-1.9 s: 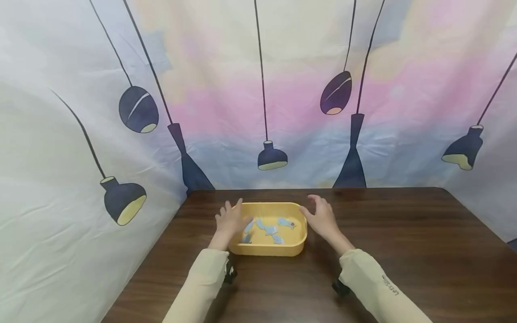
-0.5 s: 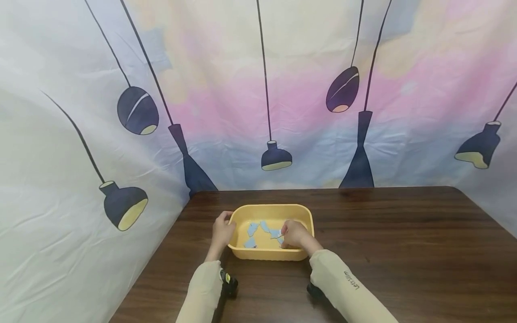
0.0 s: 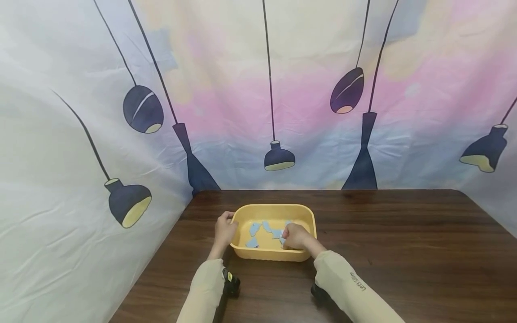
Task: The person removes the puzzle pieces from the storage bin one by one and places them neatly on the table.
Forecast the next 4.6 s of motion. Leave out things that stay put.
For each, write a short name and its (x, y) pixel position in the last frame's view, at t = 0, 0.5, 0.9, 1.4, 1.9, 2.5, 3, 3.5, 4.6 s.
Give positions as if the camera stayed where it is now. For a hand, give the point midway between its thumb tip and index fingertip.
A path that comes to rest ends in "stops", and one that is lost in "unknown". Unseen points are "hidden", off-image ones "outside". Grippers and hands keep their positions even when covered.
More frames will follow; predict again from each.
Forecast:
small light blue puzzle piece: (283, 241) (281, 226) (312, 211) (325, 230) (327, 236) stops
right hand: (277, 246) (274, 229) (304, 214) (319, 231) (321, 228) (274, 224) (241, 245) (247, 247) (245, 238)

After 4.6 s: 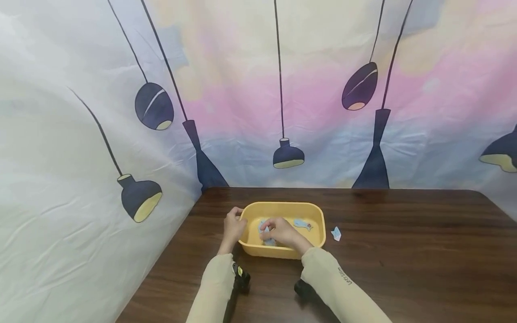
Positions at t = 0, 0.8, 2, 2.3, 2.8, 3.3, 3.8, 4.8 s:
wide light blue puzzle piece: (267, 237) (316, 217) (352, 237) stops
light blue puzzle piece with red mark: (302, 224) (302, 224) (302, 224) (302, 224) (300, 223) (297, 222) (298, 221) (307, 202)
right hand: (253, 235) (304, 205) (334, 210) (304, 210) (295, 222) (298, 226) (297, 227) (300, 204)

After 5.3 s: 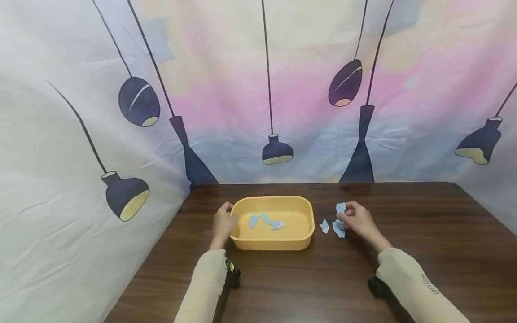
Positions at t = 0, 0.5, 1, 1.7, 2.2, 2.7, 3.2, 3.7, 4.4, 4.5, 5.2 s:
light blue puzzle piece with red mark: (341, 212) (352, 226) stops
light blue puzzle piece with pink tip: (277, 225) (277, 225) (277, 225) (277, 225) (279, 225) (279, 209) (317, 196) (362, 220) (367, 230) stops
right hand: (334, 211) (346, 224) (333, 210) (270, 222) (272, 228) (270, 213) (312, 198) (357, 221) (364, 226) (361, 222) (276, 215)

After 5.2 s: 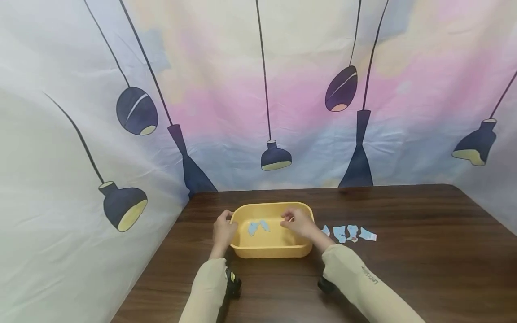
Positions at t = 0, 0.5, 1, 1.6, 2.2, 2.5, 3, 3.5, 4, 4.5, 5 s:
narrow light blue puzzle piece: (265, 225) (265, 225) (264, 227) (269, 227) (277, 219) (311, 212) (368, 223) (383, 234) stops
right hand: (276, 221) (259, 228) (256, 228) (261, 230) (270, 220) (303, 213) (361, 222) (379, 225) (364, 209) (293, 211) (255, 223)

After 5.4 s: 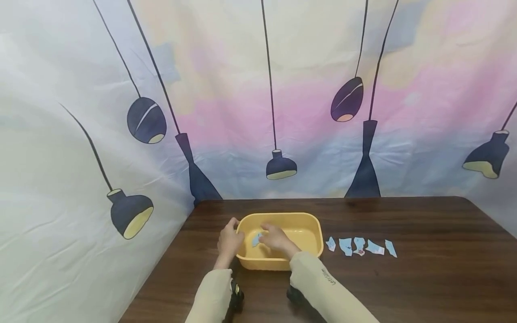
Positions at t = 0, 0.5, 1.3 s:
right hand: (253, 231) (251, 242) (259, 245)

